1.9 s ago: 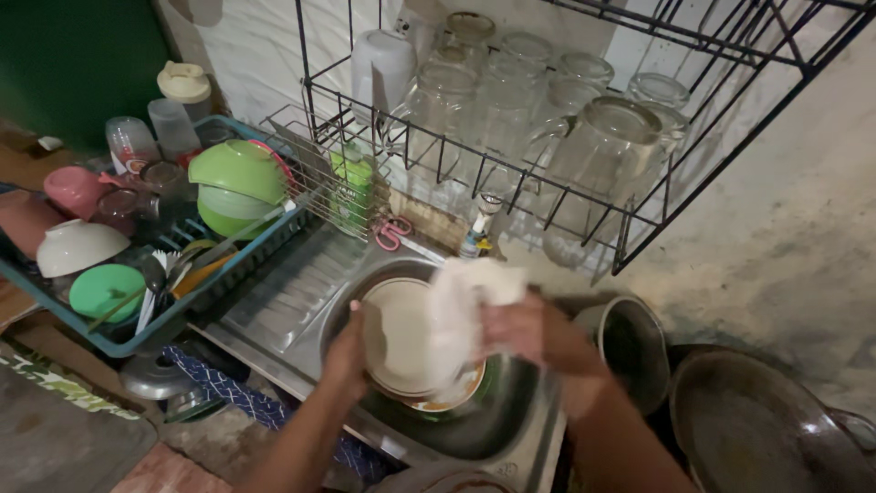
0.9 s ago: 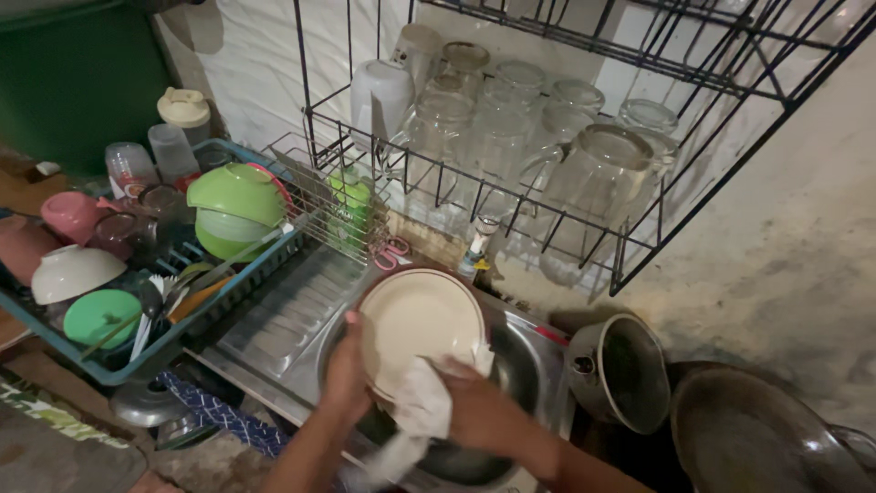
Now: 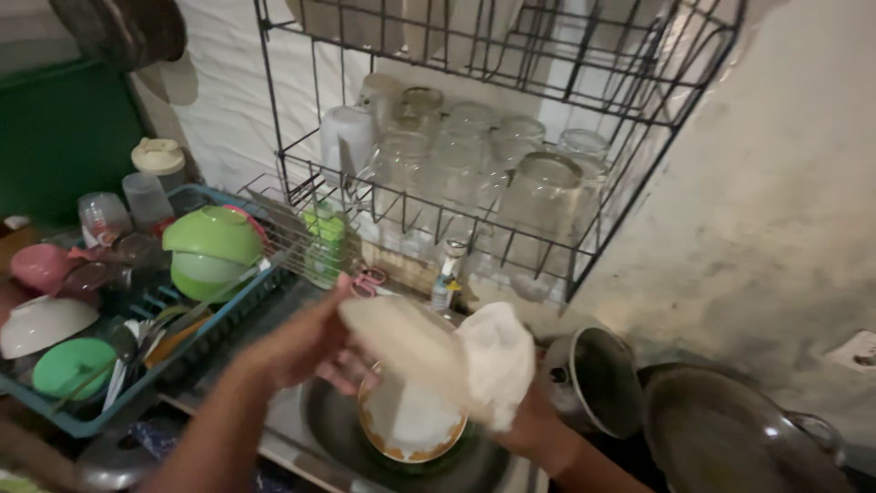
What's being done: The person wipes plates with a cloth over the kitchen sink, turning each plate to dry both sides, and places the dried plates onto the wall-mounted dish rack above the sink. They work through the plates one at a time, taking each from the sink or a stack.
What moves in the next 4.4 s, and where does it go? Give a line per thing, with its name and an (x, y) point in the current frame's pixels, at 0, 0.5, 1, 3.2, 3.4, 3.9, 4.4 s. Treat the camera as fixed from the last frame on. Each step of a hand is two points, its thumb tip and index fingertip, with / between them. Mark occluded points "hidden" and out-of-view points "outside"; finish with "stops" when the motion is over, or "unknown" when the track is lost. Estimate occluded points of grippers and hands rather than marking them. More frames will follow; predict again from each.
cream plate with brown rim: (418, 353) (332, 222) outside hidden hidden hidden hidden
white cloth: (495, 359) (404, 323) (521, 46) (750, 148) (580, 299) (494, 396) (496, 414)
left hand: (340, 279)/(395, 321) (227, 145)/(270, 154) outside unknown
right hand: (467, 386)/(474, 348) (414, 305)/(394, 280) (511, 57)/outside (674, 187)/(686, 122) (585, 327)/(574, 275) (496, 401)/(499, 373) (502, 436)/(494, 404)

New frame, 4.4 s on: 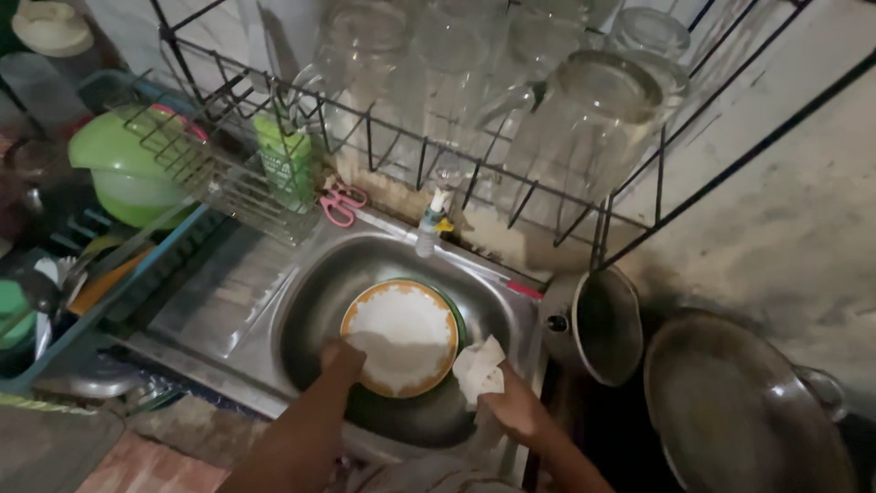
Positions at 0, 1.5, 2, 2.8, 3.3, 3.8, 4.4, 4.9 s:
white cloth: (479, 370) (450, 347) (429, 354) (329, 338) (413, 302) (368, 383) (396, 286) (383, 367)
white plate with orange patterned rim: (400, 337) (349, 302) (326, 295) (357, 303) (359, 324) (366, 318) (362, 329) (355, 319)
left hand: (369, 339)/(348, 341) (307, 346)/(324, 316) (286, 331)/(285, 307) (281, 316)/(302, 307) (289, 314)/(303, 304) (273, 314)/(299, 300) (275, 295)/(308, 290) (256, 304)/(300, 311)
right hand: (484, 394)/(479, 358) (461, 329)/(440, 326) (447, 324)/(425, 324) (318, 404)/(313, 332) (395, 340)/(413, 294) (336, 475)/(315, 396) (340, 340)/(350, 275) (361, 461)/(346, 398)

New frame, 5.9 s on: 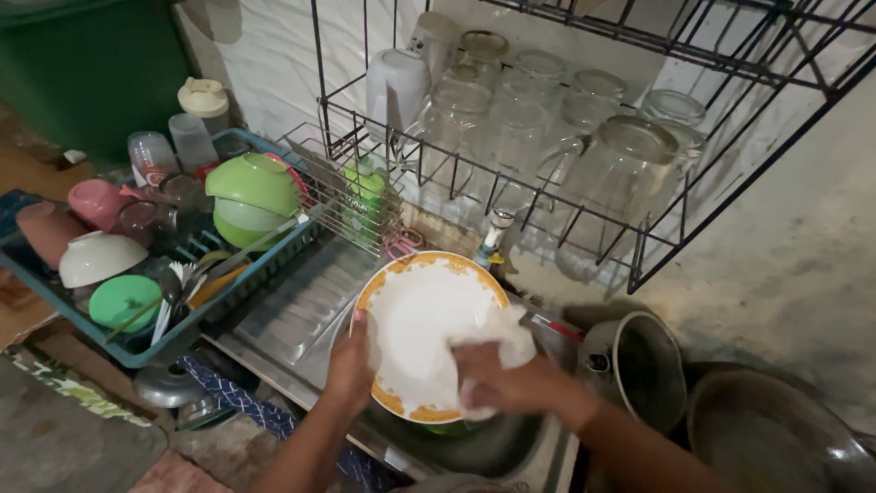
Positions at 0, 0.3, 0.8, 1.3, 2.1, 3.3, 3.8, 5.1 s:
white cloth: (490, 342) (482, 315) (494, 331) (456, 322) (519, 294) (509, 393) (487, 339) (508, 294)
white plate with orange patterned rim: (431, 336) (444, 341) (427, 343) (439, 350) (453, 351) (431, 340) (440, 351) (446, 355)
left hand: (361, 311)/(387, 319) (377, 312)/(400, 317) (358, 315)/(377, 321) (369, 319)/(390, 324) (408, 334)/(412, 330) (396, 321)/(382, 315) (430, 356)/(437, 354) (441, 344)/(429, 332)
right hand: (460, 403)/(458, 380) (421, 378)/(427, 322) (462, 399)/(451, 365) (404, 394)/(405, 332) (543, 314)/(499, 310) (529, 335)/(463, 331) (475, 290)/(450, 301) (485, 263)/(470, 283)

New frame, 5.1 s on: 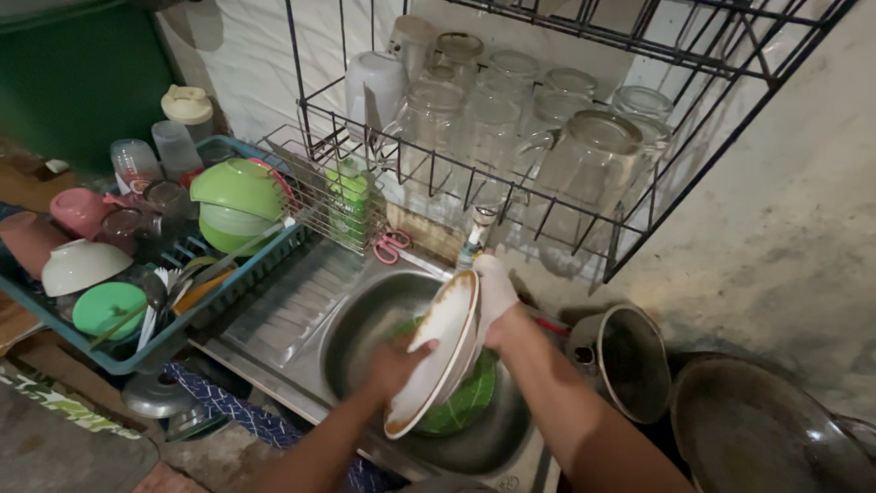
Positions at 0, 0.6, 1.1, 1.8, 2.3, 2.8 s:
white cloth: (493, 290) (452, 367) (456, 312) (442, 340) (462, 304) (468, 365)
white plate with orange patterned rim: (435, 353) (404, 338) (418, 336) (417, 324) (429, 341) (434, 335)
left hand: (430, 343)/(419, 332) (446, 346)/(460, 340) (444, 352)/(458, 353) (455, 350)/(468, 359) (450, 347)/(464, 359) (433, 330)/(425, 338)
right hand: (471, 261)/(456, 281) (433, 346)/(433, 341) (425, 320)/(438, 289) (400, 434)/(417, 385) (464, 301)/(454, 291) (467, 335)/(427, 333)

